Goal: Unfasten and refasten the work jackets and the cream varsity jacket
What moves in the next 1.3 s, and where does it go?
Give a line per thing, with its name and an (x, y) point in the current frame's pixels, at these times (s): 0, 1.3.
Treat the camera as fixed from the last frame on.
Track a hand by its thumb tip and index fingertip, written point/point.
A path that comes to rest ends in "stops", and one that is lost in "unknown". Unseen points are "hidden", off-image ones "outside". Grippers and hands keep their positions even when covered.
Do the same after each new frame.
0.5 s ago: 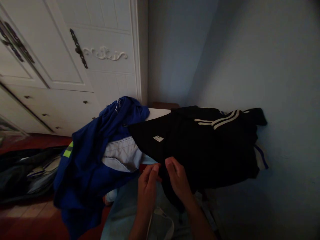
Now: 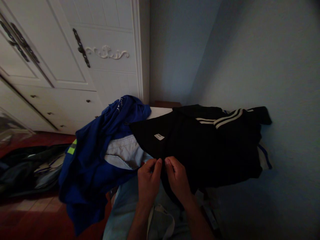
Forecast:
left hand: (162, 159)/(162, 170) (162, 164)/(159, 163)
right hand: (166, 160)/(164, 168) (174, 188)/(172, 193)

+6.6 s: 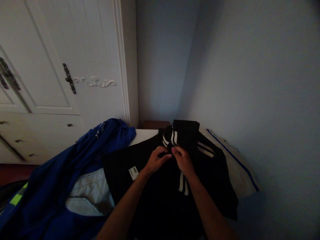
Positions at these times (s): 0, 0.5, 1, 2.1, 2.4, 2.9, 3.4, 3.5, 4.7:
black jacket with white stripes: (173, 180) (172, 181) (173, 181) (170, 183) (171, 182) (174, 178) (176, 178) (175, 178) (178, 176)
left hand: (172, 156)/(169, 155) (171, 151)/(167, 157) (165, 147)/(162, 150) (175, 152)/(172, 156) (176, 151)/(174, 154) (190, 137)/(191, 139) (192, 142)/(193, 143) (191, 142)/(191, 143) (197, 125)/(198, 127)
right hand: (173, 147)/(172, 153) (175, 147)/(174, 154) (182, 150)/(179, 154) (172, 151)/(173, 154) (179, 136)/(182, 142) (192, 128)/(192, 127) (192, 124)/(197, 131) (193, 122)/(197, 128) (209, 128)/(204, 126)

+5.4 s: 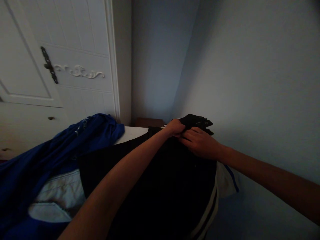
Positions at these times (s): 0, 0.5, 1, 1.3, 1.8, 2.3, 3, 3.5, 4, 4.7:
left hand: (184, 128)/(183, 130) (183, 128)/(182, 131) (184, 128)/(184, 128) (185, 128)/(184, 128) (185, 130)/(184, 128) (183, 135)/(183, 133) (186, 133)/(186, 132) (183, 136)/(184, 134) (156, 172)/(158, 162) (168, 184)/(173, 181)
right hand: (186, 140)/(180, 139) (178, 142)/(179, 145) (190, 138)/(187, 137) (191, 132)/(185, 128) (196, 123)/(191, 126) (196, 120)/(196, 121) (187, 120)/(193, 122) (190, 119)/(194, 116) (189, 145)/(179, 145) (188, 134)/(193, 134)

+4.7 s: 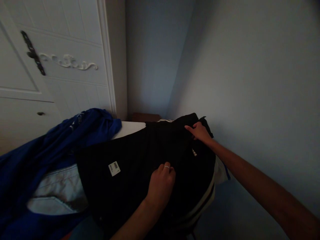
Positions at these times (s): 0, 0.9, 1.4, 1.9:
left hand: (167, 175)/(172, 172) (184, 130)/(185, 131) (183, 129)/(184, 127) (187, 133)/(183, 132)
right hand: (186, 128)/(191, 128) (188, 131)/(189, 131) (193, 132)/(193, 133) (187, 127)/(184, 133)

